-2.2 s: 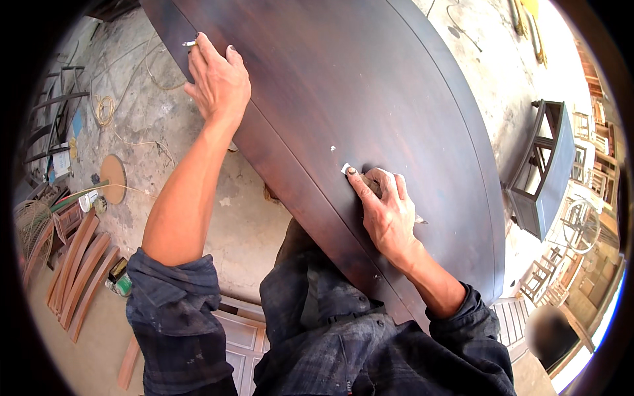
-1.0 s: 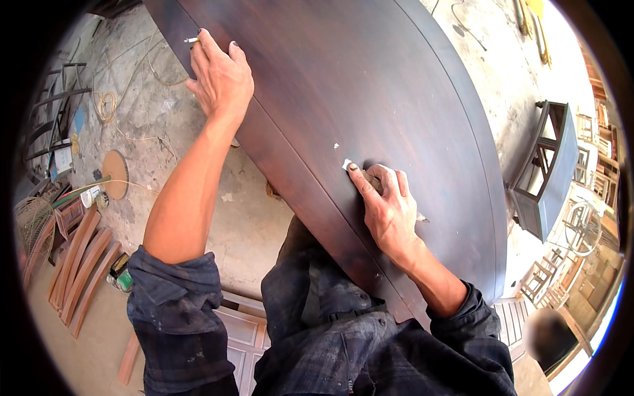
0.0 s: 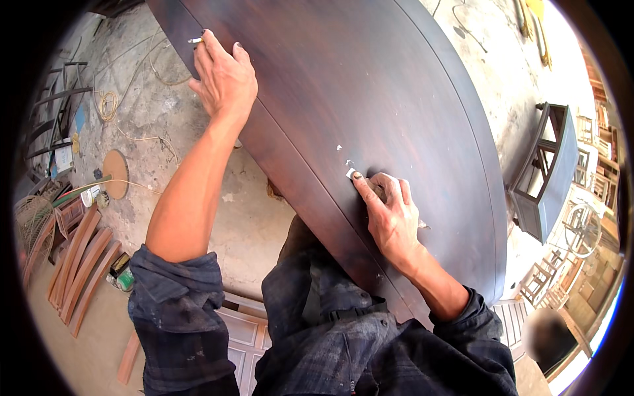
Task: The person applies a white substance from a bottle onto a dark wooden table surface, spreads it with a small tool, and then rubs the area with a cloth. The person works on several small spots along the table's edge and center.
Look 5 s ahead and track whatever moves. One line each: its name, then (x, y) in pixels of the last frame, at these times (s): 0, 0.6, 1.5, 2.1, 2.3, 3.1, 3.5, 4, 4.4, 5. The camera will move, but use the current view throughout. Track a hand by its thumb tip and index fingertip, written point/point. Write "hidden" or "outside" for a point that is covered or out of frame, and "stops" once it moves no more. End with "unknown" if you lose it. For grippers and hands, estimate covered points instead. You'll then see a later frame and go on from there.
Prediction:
white cigarette: (195, 41) (192, 38) (192, 39) (192, 40) (194, 40) (232, 254) stops
small metal scraper: (378, 191) (405, 232) (385, 250) (390, 248) (371, 254) (321, 257) (313, 210) hidden hidden hidden
right hand: (376, 200)/(357, 174) (398, 236)/(388, 217) (379, 257)/(372, 236) (383, 255)/(375, 235) (378, 262)/(374, 242) (320, 263)/(315, 257) (312, 216)/(312, 217) (309, 182)/(312, 175) (307, 182)/(313, 174) (286, 191)/(290, 176)

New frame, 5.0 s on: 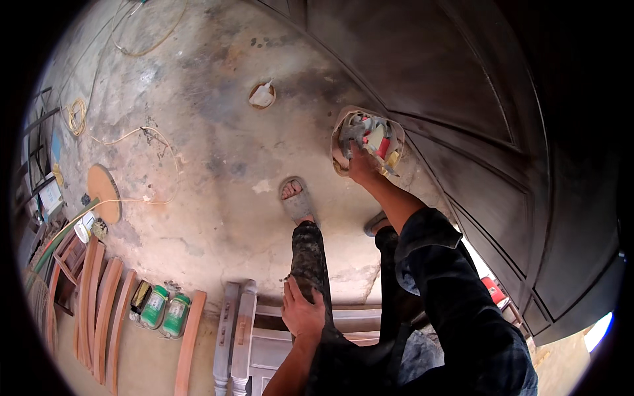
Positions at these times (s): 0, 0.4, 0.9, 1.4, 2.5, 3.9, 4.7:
gray sandpaper sheet: hidden hidden hidden hidden (391, 145) (374, 143) (370, 159)
right hand: (350, 164)/(352, 141) (352, 157)/(352, 144) (358, 167)/(354, 154) (350, 150)/(355, 145) (402, 155)/(411, 150) (381, 165)/(381, 159) (380, 166)/(386, 157)

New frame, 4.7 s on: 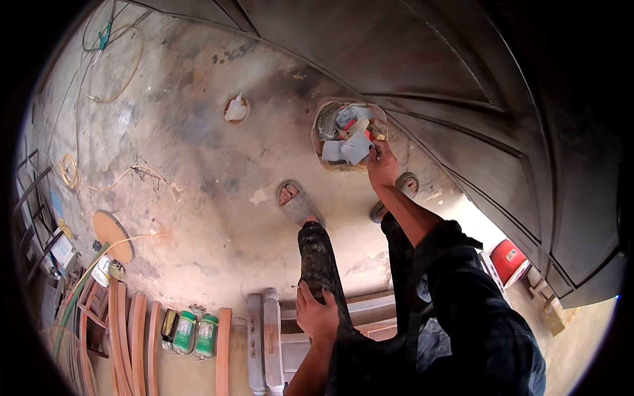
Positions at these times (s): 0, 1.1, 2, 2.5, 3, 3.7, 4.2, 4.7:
gray sandpaper sheet: (357, 148) (341, 153) (341, 153) (341, 153) (341, 153) (341, 153) hidden hidden
gray and white sanding pad: hidden hidden hidden (369, 129) (356, 162) outside (525, 395) (548, 348)
left hand: (325, 292)/(302, 283) (321, 294)/(300, 285) (322, 293)/(301, 284) (324, 292)/(304, 284) (318, 284)/(293, 275) (402, 388)/(382, 304) unknown
right hand: (369, 152)/(373, 141) (353, 126)/(361, 109) (350, 134)/(347, 133) (376, 131)/(379, 124) (368, 172)/(364, 169) outside (565, 382)/(562, 363) outside/(578, 311)

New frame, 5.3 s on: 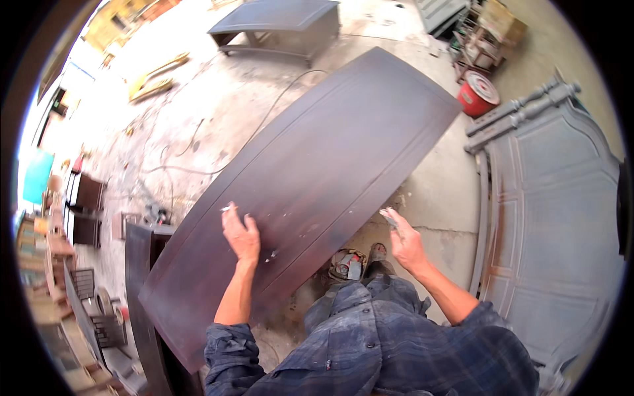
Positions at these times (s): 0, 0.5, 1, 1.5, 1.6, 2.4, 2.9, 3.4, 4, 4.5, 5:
white cigarette: (227, 208) (220, 218) hidden hidden hidden hidden (218, 218) (225, 212) (224, 212) (223, 212) (217, 218)
gray and white sanding pad: (390, 220) (389, 189) (370, 207) (373, 200) (372, 203) (383, 190) (375, 205) (375, 202) (381, 194) (382, 137) (372, 132)
left hand: (248, 219)/(233, 204) (240, 224)/(222, 213) unknown
right hand: (391, 232)/(388, 211) (387, 200)/(381, 176) (376, 211)/(368, 189) (378, 208)/(369, 187) (379, 207)/(370, 186) (382, 203)/(375, 181) (383, 207)/(373, 185) (381, 204)/(377, 182) (383, 205)/(381, 183) (380, 146)/(382, 121) (370, 143)/(372, 117)

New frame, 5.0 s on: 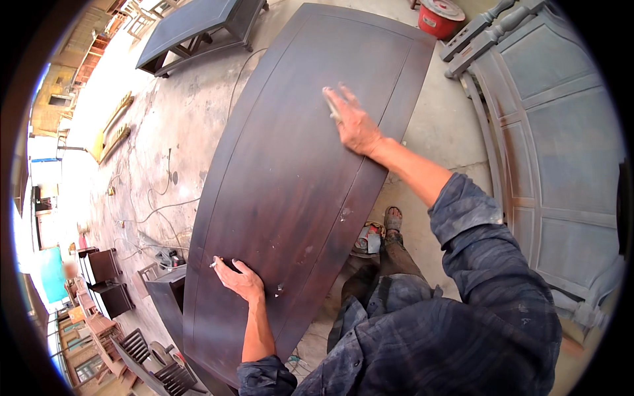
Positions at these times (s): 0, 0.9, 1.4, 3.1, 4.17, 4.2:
gray and white sanding pad: (334, 109) (364, 218) (363, 219) (357, 231) (356, 227) (359, 221)
right hand: (337, 122)/(327, 92) (371, 221)/(352, 200) (366, 226)/(352, 205) (365, 232)/(352, 211) (365, 229)/(350, 210) (368, 222)/(353, 203)

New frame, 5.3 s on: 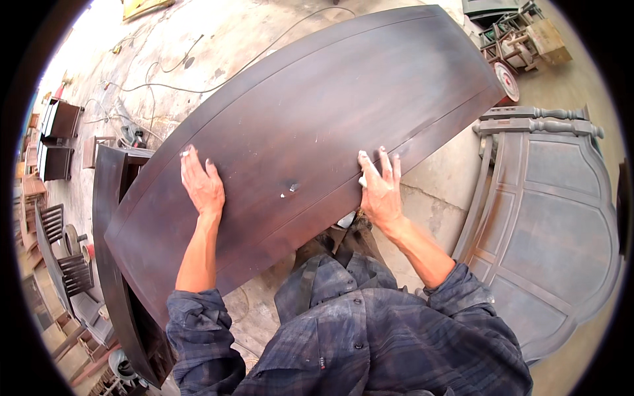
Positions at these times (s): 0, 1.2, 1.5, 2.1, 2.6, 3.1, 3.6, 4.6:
gray and white sanding pad: (366, 176) (350, 187) (353, 184) (359, 181) (350, 193) (354, 188) (368, 175) (319, 202)
right hand: (366, 181)/(362, 157) (357, 189)/(352, 163) (360, 187)/(357, 160) (363, 186)/(362, 159) (355, 195)/(352, 169) (357, 195)/(353, 169) (367, 184)/(364, 159) (322, 206)/(307, 183)

